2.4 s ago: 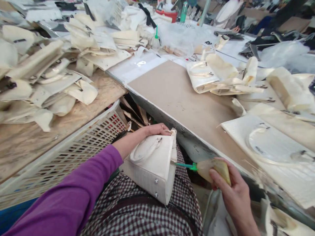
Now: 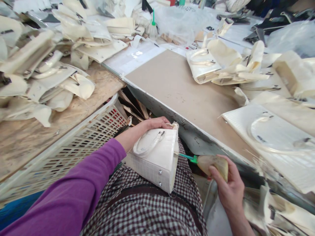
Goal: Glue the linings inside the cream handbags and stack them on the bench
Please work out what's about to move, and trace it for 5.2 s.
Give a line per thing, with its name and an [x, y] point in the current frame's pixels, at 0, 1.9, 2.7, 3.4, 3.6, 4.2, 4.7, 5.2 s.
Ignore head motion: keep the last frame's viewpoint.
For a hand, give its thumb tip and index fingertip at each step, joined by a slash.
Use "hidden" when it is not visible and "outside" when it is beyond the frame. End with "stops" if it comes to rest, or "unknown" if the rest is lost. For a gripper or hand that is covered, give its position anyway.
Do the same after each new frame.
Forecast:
cream handbag with loose lining: [155, 156] [148, 144] [149, 146] [150, 146] [150, 146] [149, 149] stops
glue squeeze bottle with green nozzle: [211, 166] [229, 179] [207, 159] [208, 162] [208, 165] [207, 164] [213, 165] [213, 166]
left hand: [173, 130]/[168, 131] [155, 139]/[159, 147] [152, 146]/[156, 154] [151, 147]/[153, 154] [152, 150]/[153, 155] [151, 153]/[154, 160] [150, 159]/[153, 163] [150, 158]/[153, 162]
right hand: [209, 166]/[216, 158] [231, 178]/[231, 170] [206, 157]/[212, 154] [208, 158]/[209, 156] [209, 161]/[208, 160] [208, 162]/[210, 159] [213, 161]/[212, 161] [214, 163]/[212, 162]

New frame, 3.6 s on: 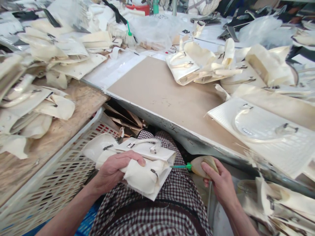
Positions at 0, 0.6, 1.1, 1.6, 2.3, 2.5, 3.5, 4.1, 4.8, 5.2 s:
glue squeeze bottle with green nozzle: [203, 167] [203, 166] [208, 166] [208, 167] [202, 184] [202, 188] [205, 173] [205, 170] [202, 179] [203, 172]
left hand: [138, 166]/[141, 171] [138, 169]/[144, 175] [138, 176]/[144, 179] [138, 175]/[143, 178] [140, 175]/[144, 176] [140, 174]/[144, 176] [139, 173]/[143, 176] [139, 168]/[143, 172] stops
right hand: [203, 163]/[203, 161] [202, 163]/[205, 159] [207, 162]/[207, 161] [208, 164]/[207, 163] [202, 182]/[201, 175] [201, 184]/[201, 176] [204, 170]/[207, 166] [203, 168]/[209, 164] [202, 176]/[202, 170] [203, 171]/[207, 167]

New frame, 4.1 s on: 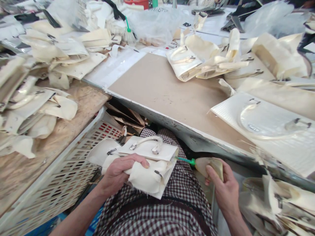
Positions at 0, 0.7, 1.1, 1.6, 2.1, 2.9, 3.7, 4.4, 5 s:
cream handbag with loose lining: [139, 162] [139, 163] [139, 163] [139, 159] [114, 161] [129, 173] [141, 175] [118, 184] [136, 171]
glue squeeze bottle with green nozzle: [208, 168] [206, 178] [206, 170] [225, 183] [220, 178] [177, 155] [168, 139] [171, 125] [195, 148]
left hand: [141, 166]/[145, 171] [142, 169]/[146, 172] [141, 168]/[147, 172] [138, 163]/[142, 164] [111, 132]/[115, 130] [121, 148]/[115, 143] unknown
right hand: [207, 166]/[213, 161] [205, 174]/[205, 168] [206, 169]/[210, 164] [235, 180]/[218, 175] [236, 173]/[206, 164] [194, 150]/[165, 154] [174, 134]/[170, 136] [180, 119]/[174, 125] [200, 143]/[197, 143]

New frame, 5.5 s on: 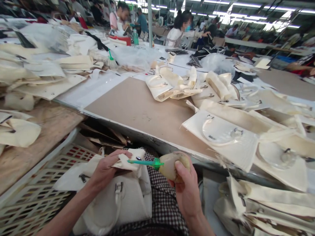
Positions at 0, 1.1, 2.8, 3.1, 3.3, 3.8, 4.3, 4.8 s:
cream handbag with loose lining: [116, 195] [116, 192] [124, 176] [103, 173] [102, 180] [107, 207] [111, 208] [114, 209]
glue squeeze bottle with green nozzle: [173, 166] [184, 172] [223, 166] [216, 167] [211, 169] [195, 181] [187, 175] [181, 177]
left hand: [127, 161]/[130, 164] [125, 160]/[129, 161] [122, 154]/[125, 152] [108, 164]/[110, 156] [118, 168]/[125, 168] [109, 178]/[115, 180] [125, 165]/[127, 167] [128, 168]/[130, 170]
right hand: [177, 162]/[175, 157] [190, 168]/[184, 164] [240, 164]/[224, 160] [228, 165]/[214, 159] [221, 165]/[208, 161] [197, 180]/[193, 167] [184, 175]/[187, 159] [177, 177]/[183, 164]

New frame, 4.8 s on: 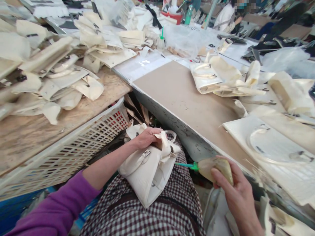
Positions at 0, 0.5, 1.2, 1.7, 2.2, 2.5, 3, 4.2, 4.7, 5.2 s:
glue squeeze bottle with green nozzle: [214, 170] [223, 167] [243, 165] [232, 165] [216, 166] [211, 164] [208, 178] [210, 168] [208, 180] [209, 170]
right hand: [213, 168]/[217, 160] [221, 168]/[220, 152] [227, 170]/[229, 152] [225, 168]/[222, 150] [214, 166]/[218, 157] [210, 163]/[213, 155] [206, 178]/[207, 167] [209, 168]/[215, 160] [207, 179]/[208, 167] [208, 169]/[212, 162]

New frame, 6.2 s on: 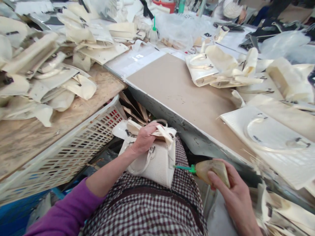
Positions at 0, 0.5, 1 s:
glue squeeze bottle with green nozzle: [211, 172] [209, 170] [206, 166]
right hand: [209, 172]/[213, 162] [207, 171]/[213, 159] [206, 167]/[212, 157]

